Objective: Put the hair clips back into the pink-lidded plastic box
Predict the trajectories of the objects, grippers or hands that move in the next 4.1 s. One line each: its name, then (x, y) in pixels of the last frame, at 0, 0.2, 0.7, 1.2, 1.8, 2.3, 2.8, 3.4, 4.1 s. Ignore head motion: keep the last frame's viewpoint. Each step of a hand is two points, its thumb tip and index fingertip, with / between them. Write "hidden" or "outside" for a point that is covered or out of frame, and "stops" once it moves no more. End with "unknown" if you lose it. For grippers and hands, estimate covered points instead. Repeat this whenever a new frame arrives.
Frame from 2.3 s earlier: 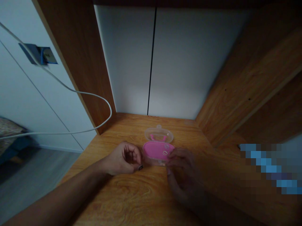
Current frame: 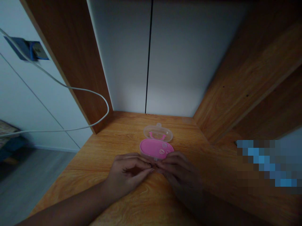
left hand: (152, 170)/(153, 172) (152, 169)/(151, 166) (154, 172)/(157, 164) (154, 172)/(158, 166) (151, 168)/(156, 156) (150, 171)/(156, 152) (150, 168)/(156, 150) (152, 168)/(155, 157) (154, 165)/(153, 161)
right hand: (161, 168)/(157, 168) (161, 169)/(156, 168) (161, 167)/(156, 166) (159, 168)/(161, 169) (160, 169)/(156, 167) (155, 169)/(151, 165) (157, 166)/(152, 165) (161, 166)/(153, 162) (160, 168)/(157, 168)

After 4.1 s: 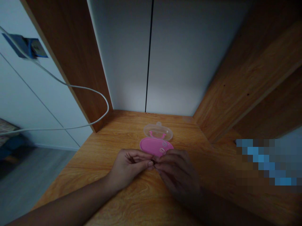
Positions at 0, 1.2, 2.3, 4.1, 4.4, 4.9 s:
clear plastic box with hinged lid: (157, 145) (157, 145) (160, 154) (156, 153) (156, 151) (153, 147)
pink oval tray: (156, 147) (156, 147) (160, 157) (157, 151) (156, 148) (153, 144)
small dark ring-shaped hair clip: (154, 163) (162, 148) (158, 152) (152, 144) stops
left hand: (154, 163)/(153, 160) (146, 154)/(141, 137) (153, 169)/(148, 137) (150, 162)/(143, 132) (148, 157)/(140, 129) (145, 153)/(137, 126)
right hand: (160, 166)/(157, 167) (166, 151)/(163, 150) (166, 155)/(163, 154) (190, 149)/(188, 134) unknown

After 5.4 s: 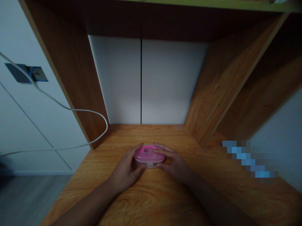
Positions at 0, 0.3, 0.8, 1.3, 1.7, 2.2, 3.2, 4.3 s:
clear plastic box with hinged lid: (150, 158) (148, 160) (149, 161) (149, 162) (149, 163) (149, 163) (150, 161) (176, 139)
pink oval tray: (150, 155) (148, 157) (149, 159) (149, 160) (149, 160) (149, 161) (150, 160) (177, 136)
left hand: (144, 165)/(143, 145) (149, 171)/(142, 147) (149, 170)/(148, 149) (149, 169)/(150, 150) (149, 169)/(150, 150) (151, 171)/(152, 149) (151, 170)/(150, 150) (142, 159)/(138, 143)
right hand: (156, 166)/(153, 151) (154, 169)/(151, 154) (153, 170)/(150, 155) (149, 177)/(148, 151) (148, 176)/(148, 152) (149, 179)/(148, 152) (153, 170)/(147, 152) (174, 143)/(182, 132)

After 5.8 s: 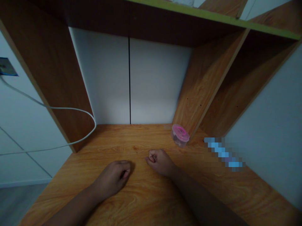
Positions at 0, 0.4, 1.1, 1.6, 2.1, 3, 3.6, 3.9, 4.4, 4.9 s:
clear plastic box with hinged lid: (180, 136) (180, 136) (180, 136) (180, 136) (178, 133) (171, 134) (135, 154) (134, 158) (136, 161) (137, 163)
pink oval tray: (181, 133) (181, 133) (181, 133) (181, 133) (178, 130) (172, 131) (135, 150) (134, 156) (136, 159) (137, 162)
small dark ring-shaped hair clip: hidden hidden hidden hidden hidden hidden (132, 148) (131, 153) (133, 157) (135, 160)
left hand: (123, 175)/(124, 178) (123, 175)/(124, 179) (134, 174)/(132, 169) (132, 167)/(125, 168) (127, 166)/(123, 165) (128, 166)/(126, 168) (132, 163)/(123, 141) (133, 169)/(126, 143) (137, 174)/(135, 150) (137, 176)/(136, 152)
right hand: (149, 161)/(154, 163) (148, 157)/(155, 161) (150, 150)/(158, 159) (160, 141)/(161, 147) (174, 136)/(176, 132) (173, 136)/(177, 132) (147, 153)/(144, 145) (143, 164)/(140, 147) (143, 169)/(139, 150) (146, 171)/(137, 150)

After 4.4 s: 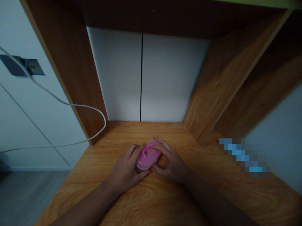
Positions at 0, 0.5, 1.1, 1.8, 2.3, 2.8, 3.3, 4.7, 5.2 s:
pink oval tray: (149, 155) (150, 158) (148, 158) (149, 150) (149, 152) (151, 152) (150, 151) (116, 142) (115, 142)
small dark ring-shaped hair clip: (145, 153) (147, 156) (146, 155) hidden hidden (147, 149) (147, 148) (114, 138) (116, 138)
left hand: (149, 170)/(147, 147) (149, 171)/(148, 149) (151, 171)/(148, 147) (148, 164)/(140, 140) (146, 164)/(139, 139) (146, 164)/(134, 135) (145, 163)/(137, 137) (105, 134)/(114, 133) (108, 133)/(112, 129)
right hand: (155, 166)/(151, 147) (158, 168)/(149, 147) (158, 164)/(150, 143) (154, 158)/(153, 142) (154, 156)/(154, 143) (160, 151)/(160, 136) (153, 159)/(154, 139) (152, 161)/(151, 143) (152, 161)/(150, 144)

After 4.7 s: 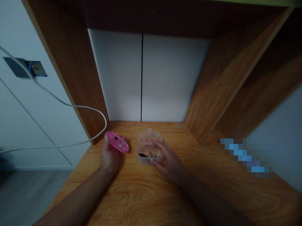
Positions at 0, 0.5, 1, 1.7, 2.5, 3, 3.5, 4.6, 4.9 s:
pink oval tray: (117, 142) (116, 142) (121, 143) (126, 135) (114, 139) (111, 143) stops
small dark ring-shaped hair clip: (116, 138) (117, 138) (125, 149) (132, 126) (132, 126) (132, 126) (134, 125) hidden hidden
left hand: (107, 134)/(115, 133) (109, 133)/(113, 129) (116, 134)/(119, 130) (128, 137)/(127, 130) (119, 138)/(106, 130) (128, 132)/(128, 130) (133, 125)/(130, 122) (134, 156)/(135, 155) (132, 157)/(134, 158)
right hand: (153, 161)/(152, 143) (152, 161)/(151, 144) (152, 161)/(149, 151) (152, 161)/(149, 157) stops

